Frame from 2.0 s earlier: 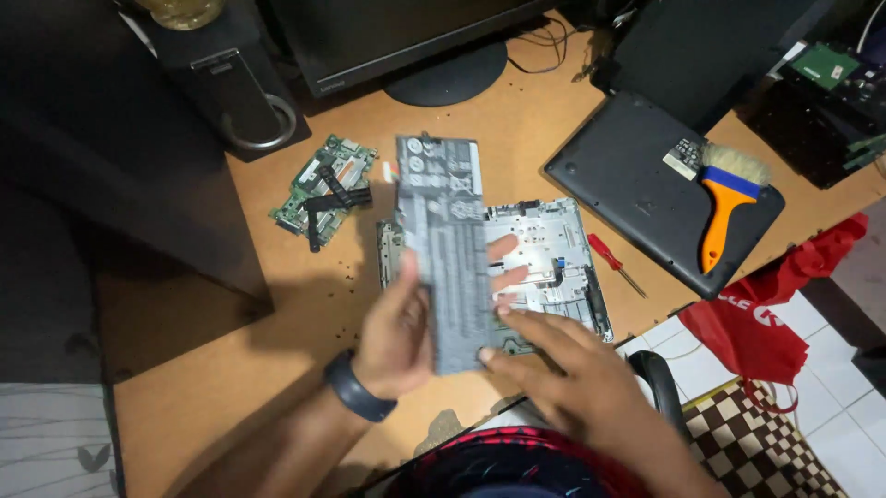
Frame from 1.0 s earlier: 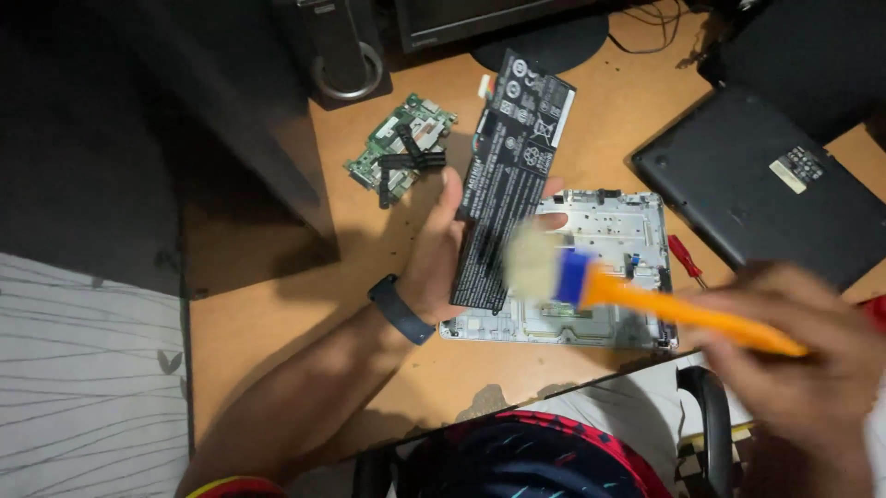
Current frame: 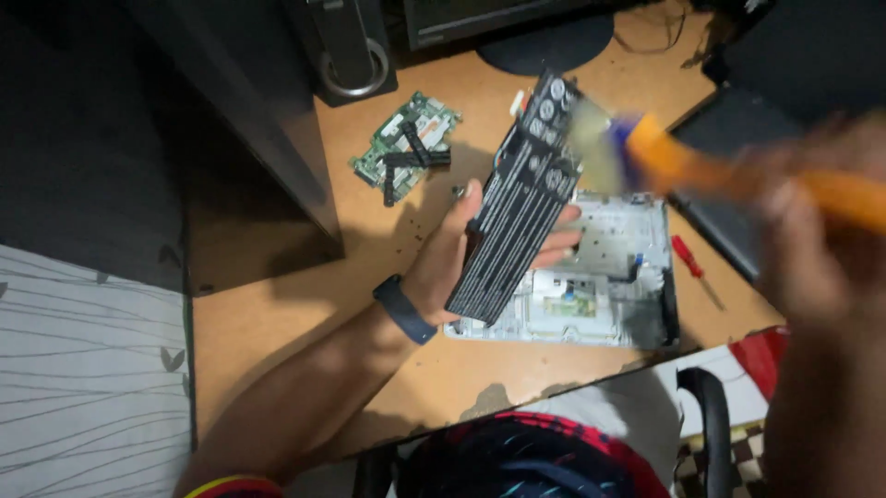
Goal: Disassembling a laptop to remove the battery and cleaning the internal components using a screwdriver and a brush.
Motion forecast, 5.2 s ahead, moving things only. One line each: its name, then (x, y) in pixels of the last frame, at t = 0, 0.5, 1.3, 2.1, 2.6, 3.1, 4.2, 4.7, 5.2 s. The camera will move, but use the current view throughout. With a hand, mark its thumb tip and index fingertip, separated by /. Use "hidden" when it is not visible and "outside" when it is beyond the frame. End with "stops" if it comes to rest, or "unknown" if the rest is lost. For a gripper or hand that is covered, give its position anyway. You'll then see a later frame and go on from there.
black laptop battery: (518, 201) (528, 213) (513, 164) (579, 126) (569, 130) stops
orange-handled brush: (692, 166) (713, 130) outside outside outside (825, 143) (642, 43) (557, 45) (524, 111)
left hand: (474, 183)/(560, 194) (491, 193)/(564, 203) (519, 167)/(521, 161) (577, 158)/(593, 87) (579, 170)/(608, 124) (597, 405)/(624, 341) (606, 350)/(624, 326) (600, 368)/(623, 337) (596, 376)/(614, 336)
right hand: (755, 248)/(746, 232) (795, 169)/(771, 154) outside outside outside (754, 216)/(729, 204) (674, 188)/(648, 185) (634, 171)/(606, 160) (576, 211)/(554, 194)

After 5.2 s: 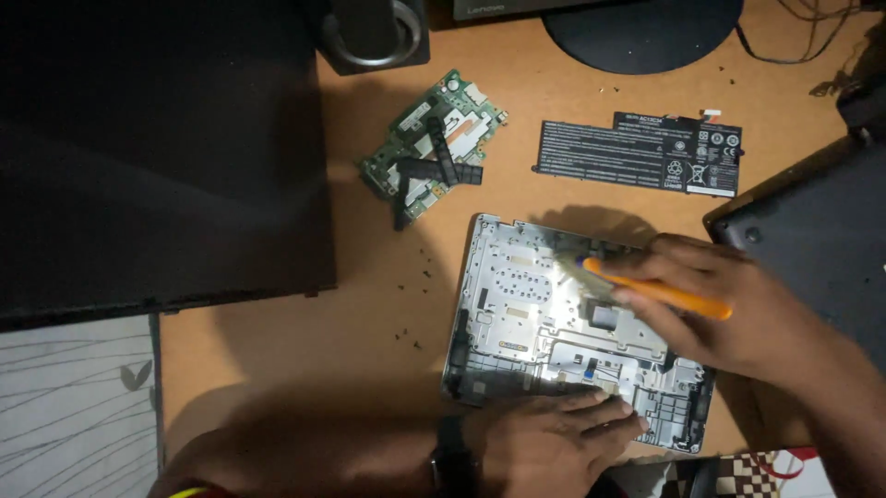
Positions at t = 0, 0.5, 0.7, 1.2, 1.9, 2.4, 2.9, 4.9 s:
orange-handled brush: (630, 282) (593, 256) (540, 304) (528, 284) (640, 349) (622, 415) (508, 442) (752, 465)
left hand: (606, 482)/(635, 428) (575, 459)/(608, 414) (590, 443)/(611, 401) (572, 450)/(602, 415) (461, 402)/(460, 431) (464, 329)/(456, 346) (467, 333)/(461, 347) outside
right hand: (636, 298)/(612, 269) (581, 270)/(572, 249) (555, 311)/(528, 302) (518, 293)/(515, 289) (592, 363)/(606, 329) (584, 422)/(585, 397) (488, 446)/(501, 421) (774, 491)/(798, 469)

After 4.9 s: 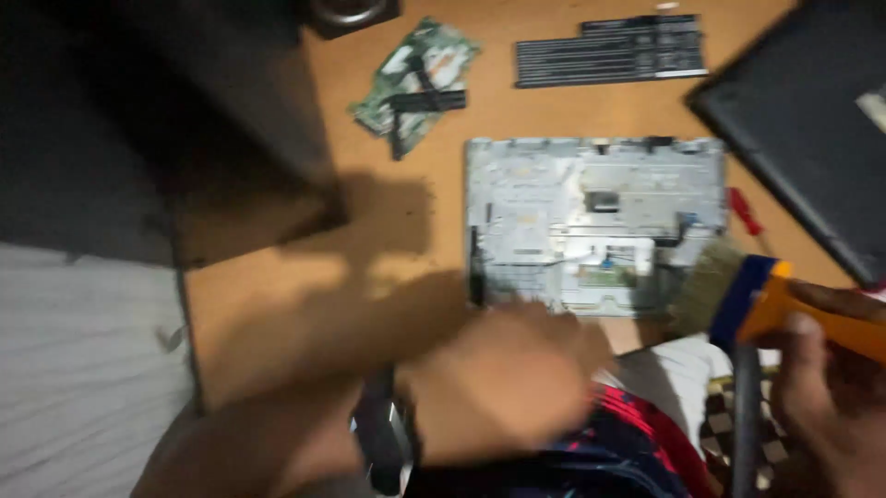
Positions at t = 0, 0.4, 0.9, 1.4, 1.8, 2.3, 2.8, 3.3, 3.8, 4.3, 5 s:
orange-handled brush: (782, 310) (825, 340) (843, 337) (810, 334) (798, 339) (805, 340) (808, 343) (861, 323) (868, 340) (755, 360) (819, 368)
left hand: (576, 397)/(578, 369) (578, 300)/(592, 238) (594, 327)/(615, 276) (584, 364)/(608, 314) (581, 369)/(608, 320) (586, 373)/(611, 329) (583, 377)/(616, 333) (598, 384)/(622, 346) (577, 369)/(612, 329) (574, 369)/(610, 328) (570, 366)/(617, 330)
right hand: (808, 324)/(827, 300) (820, 331)/(829, 314) (831, 327)/(836, 313) (813, 328)/(820, 313) (802, 348)/(816, 326) (817, 354)/(826, 332) (814, 358)/(833, 333) outside (852, 336)/(859, 318) (784, 375)/(767, 354) (819, 386)/(790, 371)

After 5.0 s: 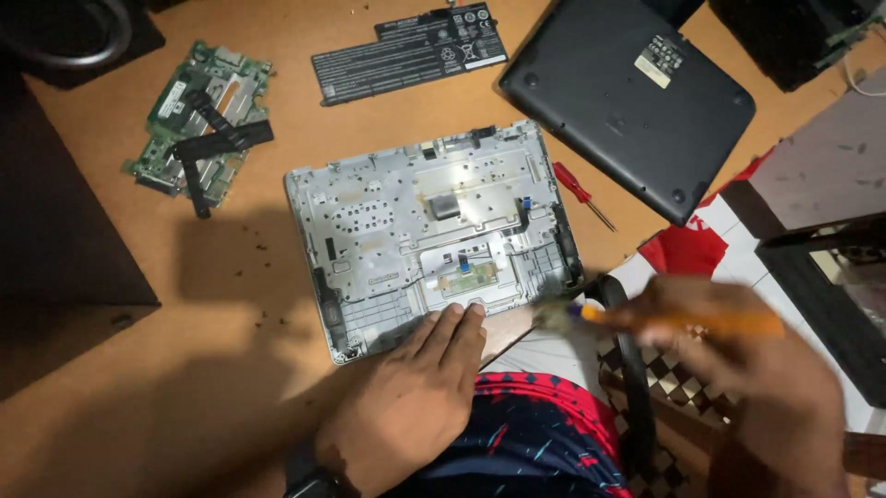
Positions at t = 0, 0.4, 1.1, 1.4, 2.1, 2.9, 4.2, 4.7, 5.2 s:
orange-handled brush: (644, 320) (648, 195) (678, 138) (558, 120) (560, 74) (587, 99) (529, 138) (810, 81) (699, 103)
right hand: (647, 338)/(625, 329) (647, 221)/(631, 217) (671, 145)/(657, 140) (571, 114)/(555, 109) (570, 65)/(553, 63) (584, 105)/(573, 100) (538, 146)/(520, 135) (808, 91)/(824, 66) (676, 149)/(705, 102)

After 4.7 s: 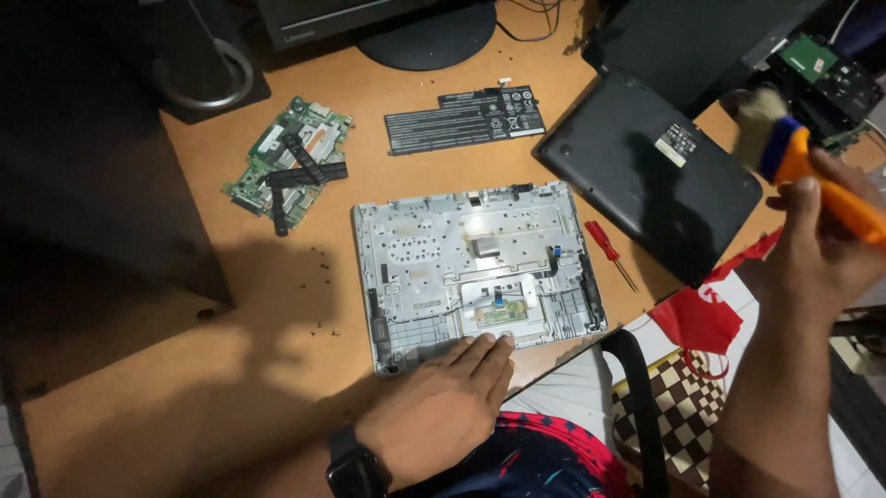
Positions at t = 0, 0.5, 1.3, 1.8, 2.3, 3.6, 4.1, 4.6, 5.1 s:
orange-handled brush: (806, 169) (711, 179) (690, 187) stops
small red screwdriver: (609, 252) (609, 252) (609, 252) (604, 223) (624, 223) (556, 331) (547, 338) (528, 349) (519, 361)
left hand: (484, 395)/(512, 359) (481, 396)/(512, 361) (489, 402)/(512, 362) (521, 386)/(526, 362) (507, 379)/(521, 347) (476, 352)/(486, 350) (476, 362)/(488, 352) (498, 361)/(493, 356) (506, 348)/(504, 349)
right hand: (802, 176)/(815, 158) (691, 215)/(716, 178) (601, 254)/(611, 228) (607, 244)/(608, 223) (640, 256)/(635, 218) (578, 340)/(571, 330) (567, 344)/(562, 333) (539, 353)/(539, 338) (541, 354)/(511, 340)

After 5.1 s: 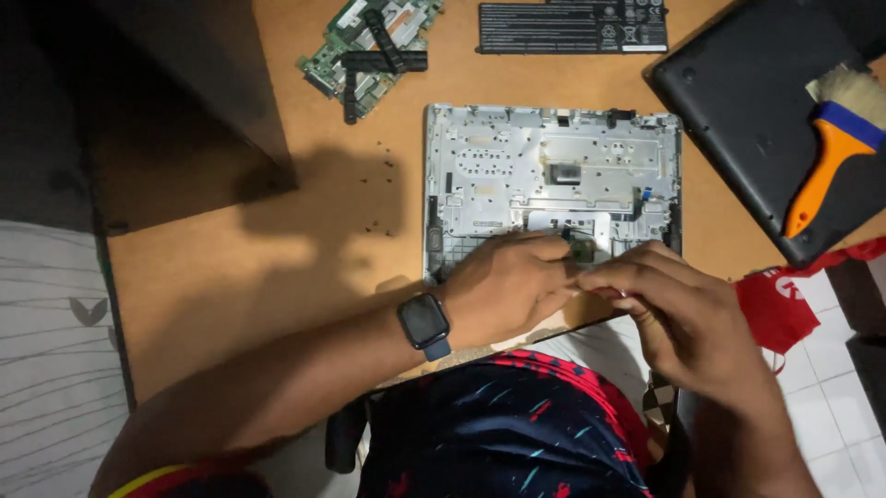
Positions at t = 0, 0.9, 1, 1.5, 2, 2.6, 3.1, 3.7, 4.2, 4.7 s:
small red screwdriver: (606, 290) (605, 286) (598, 282) (607, 285) (606, 286) (613, 288) (658, 293) (709, 315) (722, 320) (695, 320)
left hand: (571, 286)/(567, 287) (577, 282)/(572, 289) (578, 288)/(575, 285) (578, 286)/(586, 279) (575, 284)/(585, 282) (561, 291)/(563, 282) (566, 292)/(562, 279) (566, 287)/(564, 282) (514, 225)/(505, 234) (361, 221)/(361, 242)
right hand: (618, 296)/(585, 275) (628, 307)/(602, 272) (606, 313)/(609, 258) (606, 298)/(604, 262) (602, 294)/(601, 257) (622, 299)/(611, 269) (673, 304)/(668, 275) (725, 323)/(728, 298) (741, 332)/(752, 303) (726, 330)/(734, 299)

